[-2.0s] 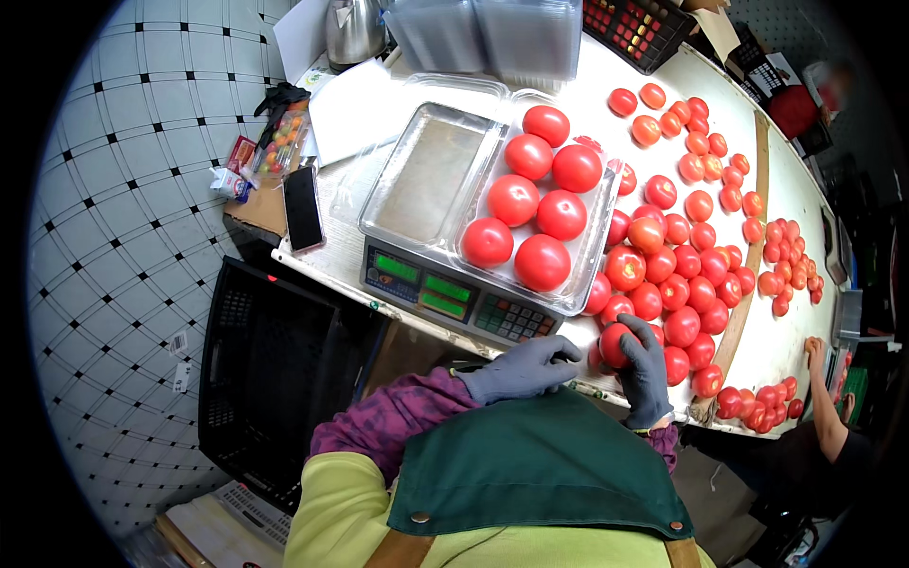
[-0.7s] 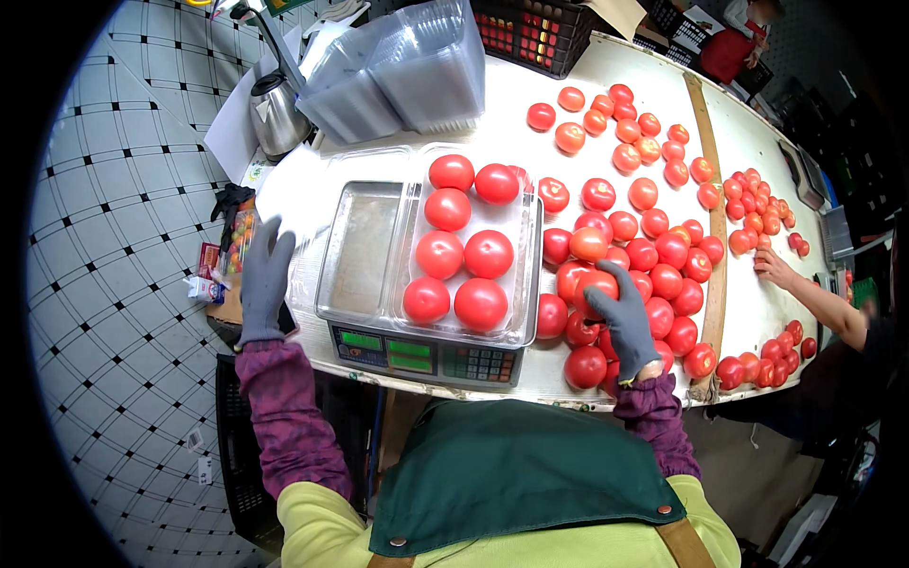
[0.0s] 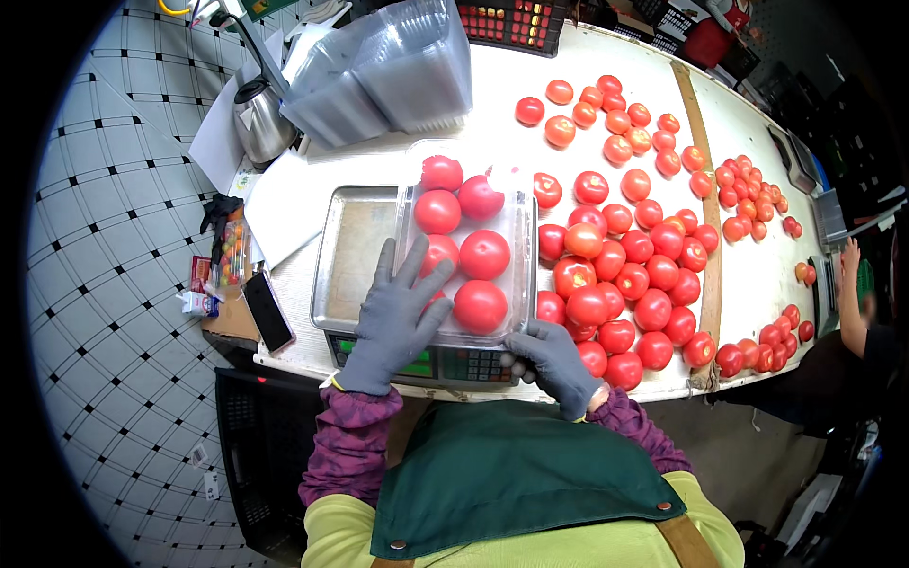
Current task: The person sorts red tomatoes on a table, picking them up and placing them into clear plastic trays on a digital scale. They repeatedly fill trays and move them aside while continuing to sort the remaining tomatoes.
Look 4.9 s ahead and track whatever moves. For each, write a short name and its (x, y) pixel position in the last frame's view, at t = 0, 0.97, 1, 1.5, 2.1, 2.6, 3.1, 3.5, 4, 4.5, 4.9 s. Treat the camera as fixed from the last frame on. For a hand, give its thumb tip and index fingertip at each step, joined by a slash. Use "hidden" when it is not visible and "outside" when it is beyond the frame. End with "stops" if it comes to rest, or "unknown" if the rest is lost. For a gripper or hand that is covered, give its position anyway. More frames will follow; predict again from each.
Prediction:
clear plastic clamshell tray of tomatoes: (463, 244) (464, 248) (464, 248) (466, 251) (255, 391) (288, 431) (272, 418) stops
clear plastic clamshell tray: hidden hidden hidden hidden hidden hidden hidden (399, 42) (359, 54) (443, 235) (445, 234)
white foam liner sheet: (287, 206) (287, 206) (287, 206) (287, 206) (287, 206) (287, 206) (287, 206) (290, 204) (232, 215) (445, 235) (439, 239)
left hand: (444, 305)/(444, 265) (358, 369)/(368, 357) (381, 373)/(390, 361) (477, 328)/(429, 312) (284, 469)/(280, 440) (304, 461)/(297, 458) (248, 359)/(242, 355) (323, 225)/(316, 221) (225, 228)/(232, 216) (460, 286)/(454, 271) (454, 301)/(451, 267)
right hand: (511, 336)/(507, 350) (589, 138)/(585, 153) (587, 138)/(584, 153) (519, 128)/(509, 138) (290, 371)/(272, 341) (352, 162)/(354, 164) (435, 70)/(426, 46) (443, 58)/(441, 61) (417, 67)/(416, 63) (458, 350)/(456, 334) (487, 362)/(499, 323)

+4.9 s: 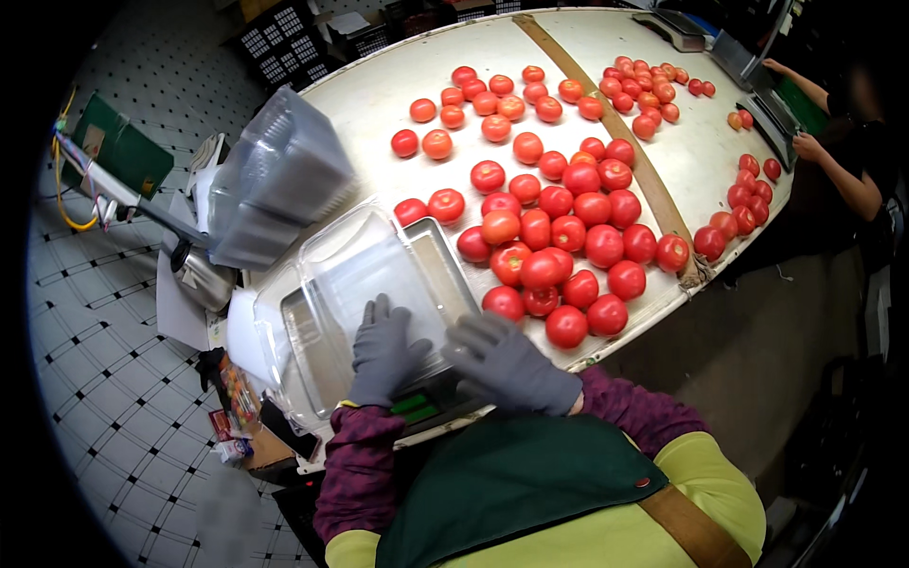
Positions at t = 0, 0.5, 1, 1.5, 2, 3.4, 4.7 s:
red tomato: (541, 270) (550, 328) (536, 340) (530, 303) (544, 242) stops
orange-red tomato: (500, 227) (500, 227) (497, 228) (613, 232) (593, 318) (386, 356) (383, 375)
left hand: (421, 341)/(402, 315) (566, 347)/(541, 299) (520, 328)/(519, 321) (532, 314)/(526, 305) (597, 309)/(589, 296) (425, 362)/(363, 331) (504, 147)/(482, 127)
right hand: (468, 377)/(455, 341) (554, 330)/(548, 311) (508, 240)/(496, 212) (619, 210)/(597, 219) (597, 284)/(589, 283) (475, 309)/(450, 264) (502, 128)/(498, 110)

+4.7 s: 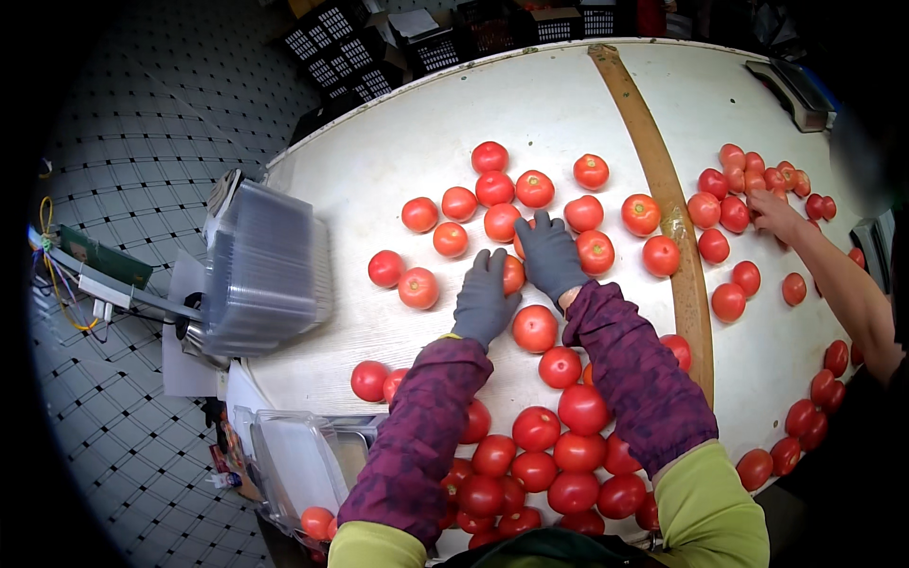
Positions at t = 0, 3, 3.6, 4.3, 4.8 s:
red tomato: (507, 274) (301, 494) stops
red tomato: (531, 244) (326, 504) stops
red tomato: (503, 223) (503, 223) (503, 223) (506, 228) (463, 469)
pale red tomato: hidden hidden hidden (487, 500) (471, 562)
left hand: (518, 291)/(495, 253) (404, 480)/(390, 457) (556, 435)/(553, 406) (485, 515)/(492, 468) (436, 546)/(467, 533)
right hand: (527, 253)/(525, 226) (532, 385)/(535, 372) (577, 239)/(591, 214) (503, 248)/(494, 214) (453, 456)/(440, 445)

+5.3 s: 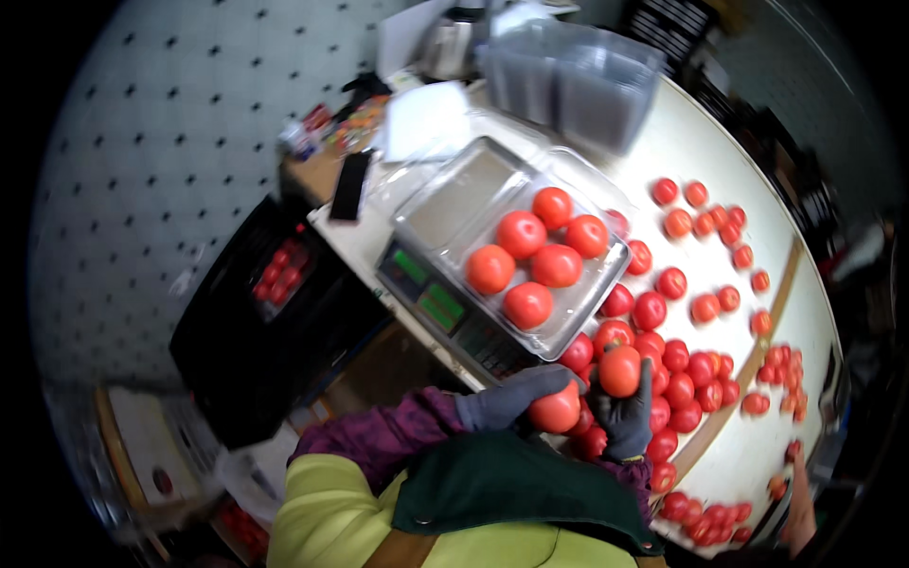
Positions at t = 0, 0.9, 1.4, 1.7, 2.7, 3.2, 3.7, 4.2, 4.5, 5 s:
clear plastic clamshell tray: (543, 246) (543, 246) (543, 246) (543, 246) (539, 254) (515, 245) (295, 273) (294, 311) (329, 326) (304, 285)
orange-red tomato: (490, 268) (490, 268) (490, 268) (490, 268) (490, 268) (441, 269) (265, 301) (266, 326) (301, 335) hidden
red tomato: (527, 305) (527, 305) (527, 305) (527, 305) (527, 305) (479, 311) (283, 328) (277, 348) (327, 349) hidden
red tomato: (520, 234) (520, 234) (520, 234) (520, 234) (520, 234) (477, 235) (278, 275) (278, 306) (315, 320) hidden
red tomato: (555, 266) (555, 266) (555, 266) (555, 266) (555, 266) (512, 286) (295, 310) (287, 330) (335, 332) hidden
red tomato: (552, 207) (552, 207) (552, 207) (552, 207) (552, 207) (515, 204) (285, 241) (284, 284) (325, 302) hidden
red tomato: (587, 236) (587, 236) (587, 236) (587, 236) (587, 236) (564, 249) (305, 279) (292, 305) (341, 311) hidden
red tomato: (619, 371) (585, 189) (584, 192) (584, 192) (584, 192) (571, 194) (306, 235) (294, 269) (334, 287) hidden
pale red tomato: (554, 406) (524, 411) (586, 396) (642, 345) hidden hidden hidden hidden hidden hidden
left hand: (565, 374)/(583, 387) (536, 407)/(565, 387) (547, 382)/(575, 364) (351, 195)/(358, 190) (459, 279)/(450, 239) (410, 283)/(408, 251) (252, 309)/(257, 299) (259, 329)/(263, 328) (300, 349)/(303, 350) (320, 154)/(321, 148)
right hand: (629, 371)/(615, 352) (587, 216)/(606, 185) (617, 400)/(590, 377) (640, 377)/(610, 365) (622, 255)/(606, 277) (631, 222)/(626, 240) (354, 240)/(359, 252) (319, 299)/(326, 297) (426, 203)/(420, 187) (647, 108)/(650, 108)

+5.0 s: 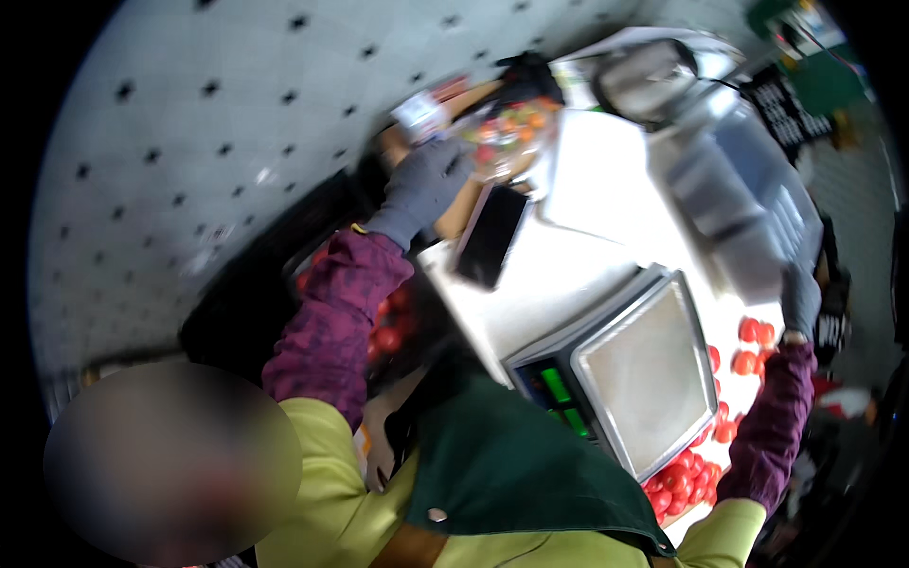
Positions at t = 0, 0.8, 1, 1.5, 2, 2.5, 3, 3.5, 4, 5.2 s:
clear plastic clamshell tray: hidden (790, 248) (697, 391) (702, 419) (695, 412) (710, 444) stops
white foam liner sheet: (596, 173) (606, 148) (698, 163) (685, 398) (690, 413) (721, 465) stops
red tomato: (679, 476) (679, 476) (679, 476) (679, 476) (685, 469) (645, 496) (659, 477) (670, 487) (677, 502) (657, 448)
red tomato: hidden hidden hidden (684, 489) (684, 489) (684, 489) (678, 447) (687, 488) (672, 502) (655, 464)
left hand: (468, 167)/(467, 153) (579, 166)/(579, 165) (642, 212)/(649, 204) (644, 397)/(652, 389) (641, 415)/(682, 390) (628, 507)/(658, 477) (657, 482)/(652, 455) (653, 505)/(675, 462) (678, 507)/(683, 469) (638, 510)/(641, 498)
right hand: (788, 274)/(788, 271) (780, 371)/(784, 347) (630, 453)/(643, 426) (618, 467)/(636, 457) (660, 464)/(684, 456) (648, 492)/(637, 490) (674, 454)/(681, 432) (704, 493)/(699, 471) (692, 500)/(683, 483) (665, 477)/(678, 467)

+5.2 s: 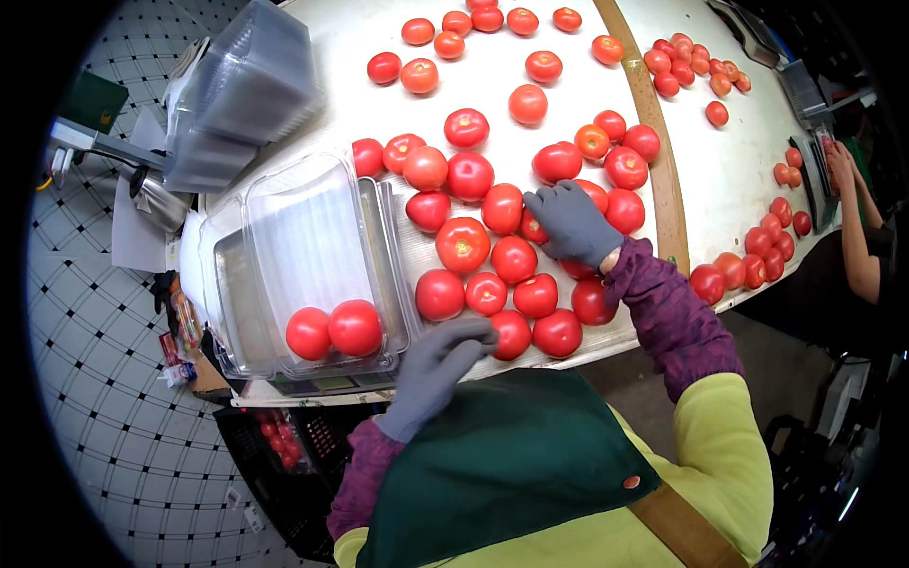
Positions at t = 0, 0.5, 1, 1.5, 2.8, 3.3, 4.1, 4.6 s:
red tomato: (540, 224) (483, 339) (481, 338) (477, 347) (276, 282) (292, 278) stops
red tomato: (503, 209) (501, 208) (524, 234) (534, 204) (326, 257) (337, 270) stops
red tomato: hidden hidden hidden hidden hidden (503, 336) (499, 359) (474, 370)
left hand: (469, 350)/(477, 325) (460, 316)/(481, 301) (498, 369)/(479, 304) (491, 374)/(476, 310) (295, 300)/(271, 258) (311, 332)/(300, 301) (513, 382)/(512, 327) (476, 355)/(485, 338)
right hand: (543, 232)/(533, 207) (492, 226)/(498, 181) (556, 219)/(511, 212) (546, 197)/(531, 179) (346, 286)/(316, 236) (578, 217)/(568, 212) (509, 327)/(499, 324) (603, 310)/(616, 290)

